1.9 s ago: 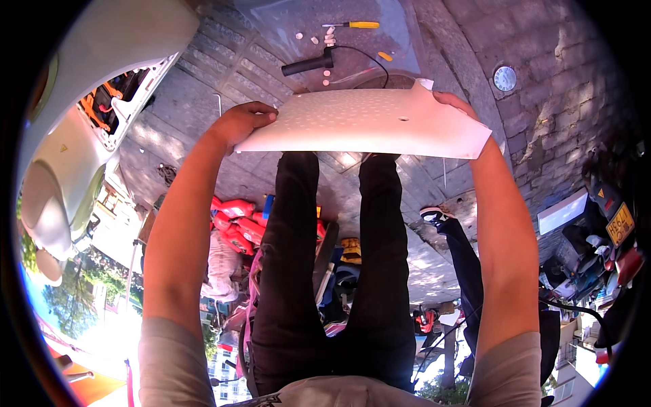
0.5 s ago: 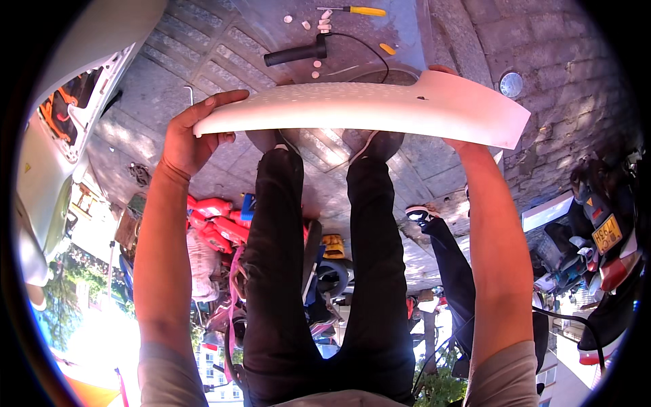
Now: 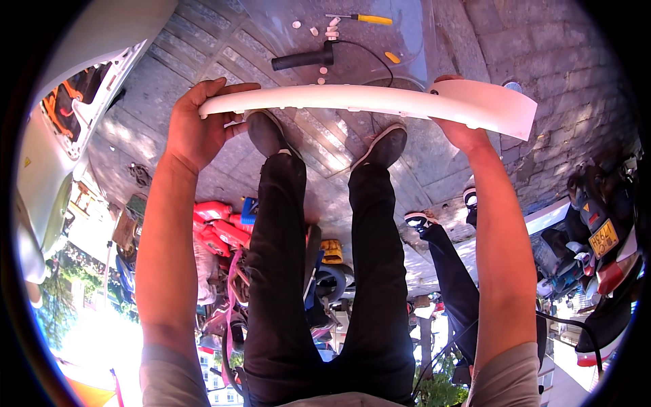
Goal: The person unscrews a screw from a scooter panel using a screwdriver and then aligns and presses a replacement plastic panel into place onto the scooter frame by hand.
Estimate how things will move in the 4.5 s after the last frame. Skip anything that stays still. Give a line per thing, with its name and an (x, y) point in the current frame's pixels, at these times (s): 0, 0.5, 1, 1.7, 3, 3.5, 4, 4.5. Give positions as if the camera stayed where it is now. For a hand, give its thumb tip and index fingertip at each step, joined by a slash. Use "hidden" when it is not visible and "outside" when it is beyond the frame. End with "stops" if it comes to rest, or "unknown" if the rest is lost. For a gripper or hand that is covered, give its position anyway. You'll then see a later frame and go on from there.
white plastic floorboard panel: (366, 101) (360, 83) (356, 82) (358, 93) outside outside (115, 390) (67, 346)
dark green-handled screwdriver: hidden (437, 88) (445, 113) (444, 123) outside outside outside (222, 390)
left hand: (217, 78)/(253, 84) (231, 37)/(262, 56) (278, 28)/(283, 30) (280, 35)/(275, 39) outside/(218, 403) (143, 370)/(137, 354) (117, 352)/(105, 337) (87, 319)/(77, 306)
right hand: (428, 106)/(436, 84) (414, 94)/(431, 71) (421, 85)/(427, 81) (423, 93)/(427, 89) outside outside outside (209, 391)/(235, 386)

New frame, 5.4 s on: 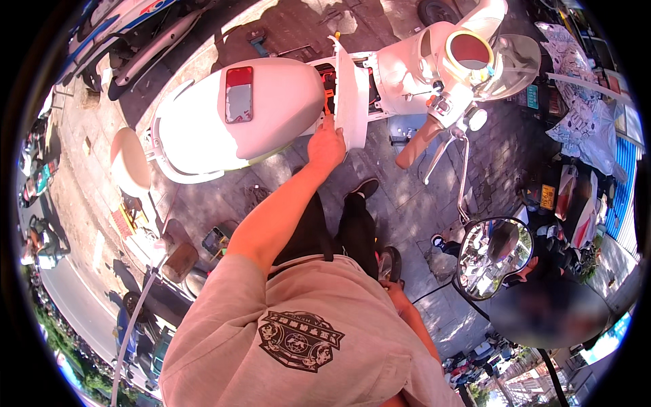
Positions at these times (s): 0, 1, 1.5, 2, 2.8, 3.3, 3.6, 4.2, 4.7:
scooter handlebar with mirrors: (466, 63) (466, 63) (466, 63) (466, 63) (472, 50) stops
left hand: (339, 130)/(330, 118) (330, 111)/(315, 115) (294, 196)/(291, 194) (370, 134)/(373, 134) (491, 142)/(487, 157) (320, 208)/(309, 210) (331, 220)/(324, 226) (323, 279)/(318, 286) (322, 201)/(321, 208)
right hand: (374, 287)/(372, 291) (362, 308)/(364, 309) (389, 289)/(391, 291) (410, 254)/(409, 253) (415, 252)/(412, 251) (388, 233)/(388, 226) (390, 238)/(391, 234) (394, 274)/(394, 270) (374, 174)/(372, 168)

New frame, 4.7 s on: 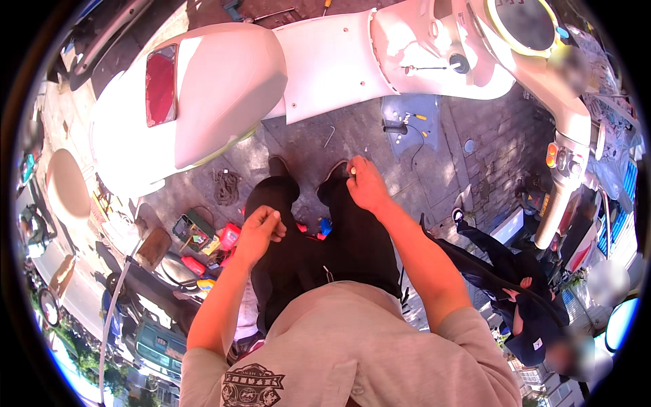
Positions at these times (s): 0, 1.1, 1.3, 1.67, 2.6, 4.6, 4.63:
dark green-handled screwdriver: (353, 171) (360, 129) stops
left hand: (281, 215)/(280, 222) (298, 95)/(283, 84) (300, 95)/(283, 82) (299, 93)/(282, 80) (303, 100)/(292, 82) (310, 96)/(296, 78) (309, 97)/(296, 79)
right hand: (355, 178)/(353, 170) (383, 98)/(391, 92) (383, 88)/(397, 92) (377, 88)/(392, 93) (387, 86)/(397, 93) (315, 62)/(328, 36) (310, 68)/(321, 40)

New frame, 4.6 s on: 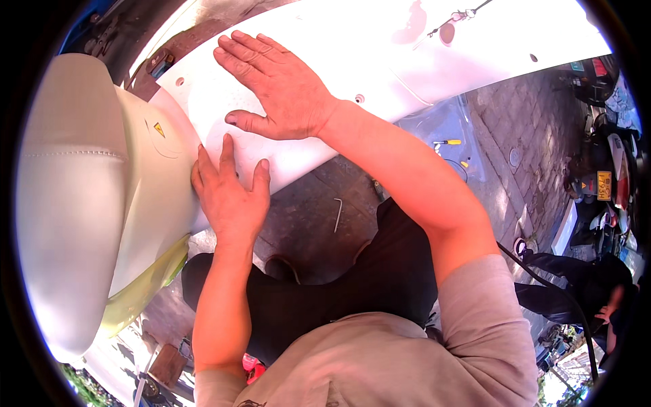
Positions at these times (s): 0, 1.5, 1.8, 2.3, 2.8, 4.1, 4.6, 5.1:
white plastic floorboard panel: (285, 102) (278, 102) (270, 99) (273, 86) (283, 92) stops
left hand: (264, 165)/(228, 137) (244, 151)/(207, 132) (248, 140)/(213, 125) (256, 162)/(220, 128) (234, 300)/(231, 299) (230, 372)/(226, 359) (435, 308)/(423, 295) (571, 283)/(550, 292)
right hand: (239, 104)/(241, 40) (333, 102)/(335, 76) (339, 106)/(338, 80) (377, 159)/(383, 116) (400, 206)/(402, 176) unknown

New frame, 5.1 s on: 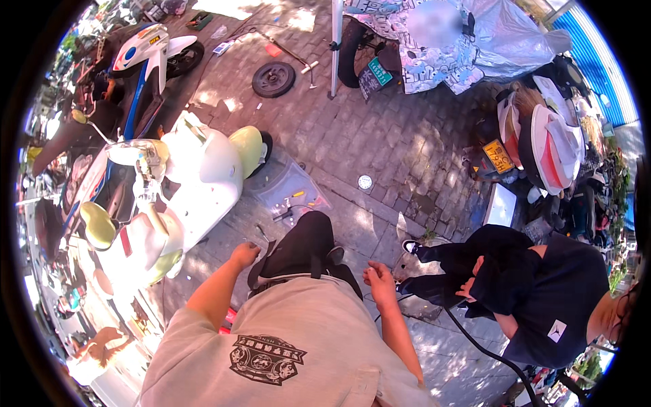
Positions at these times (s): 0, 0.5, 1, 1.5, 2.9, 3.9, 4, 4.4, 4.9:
white plastic floorboard panel: (191, 219) (191, 219) (191, 219) (191, 219) (191, 219) (191, 219) (191, 219) (196, 202) (195, 197)
left hand: (258, 249)/(256, 254) (281, 213)/(279, 221) (248, 115)/(253, 127) (240, 124)/(242, 137) (185, 67)/(195, 62) (203, 129)/(214, 135) (205, 136)/(219, 143) (208, 166)/(224, 169) (210, 165)/(222, 166)
right hand: (370, 270)/(368, 263) (367, 173)/(365, 172) (364, 87)/(371, 85) (361, 73)/(371, 78) (160, 85)/(160, 87) (184, 139)/(184, 146) (189, 146)/(188, 155) (208, 166)/(204, 178) (207, 167)/(203, 175)

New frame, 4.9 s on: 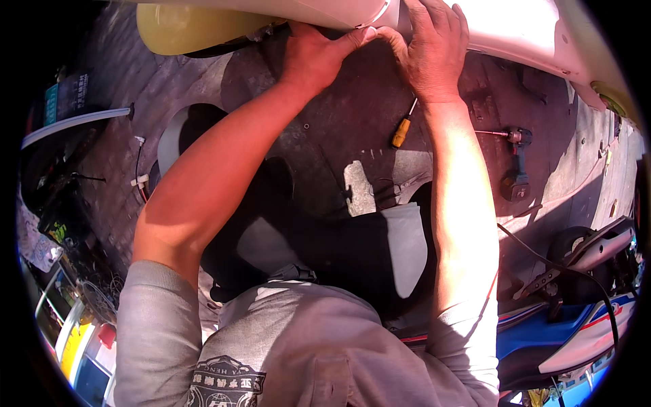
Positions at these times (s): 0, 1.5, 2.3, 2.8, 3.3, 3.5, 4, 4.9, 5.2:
white plastic floorboard panel: (488, 25) (489, 46) (427, 43) (392, 45) (397, 37) (397, 36) (390, 36) (422, 32) (425, 27)
left hand: (370, 31)/outside (371, 35)/(322, 5) (354, 18)/outside (364, 28)/(350, 8) (364, 22)/outside (367, 24)/(342, 7) (363, 28)/outside (350, 27)/(313, 4) (355, 27)/(325, 1)
right hand: (387, 29)/outside (429, 6)/outside (456, 12)/(464, 14) (439, 20)/(455, 22) (446, 15)/(460, 27) (431, 19)/(456, 30) (432, 19)/(463, 33) outside outside/(437, 0)

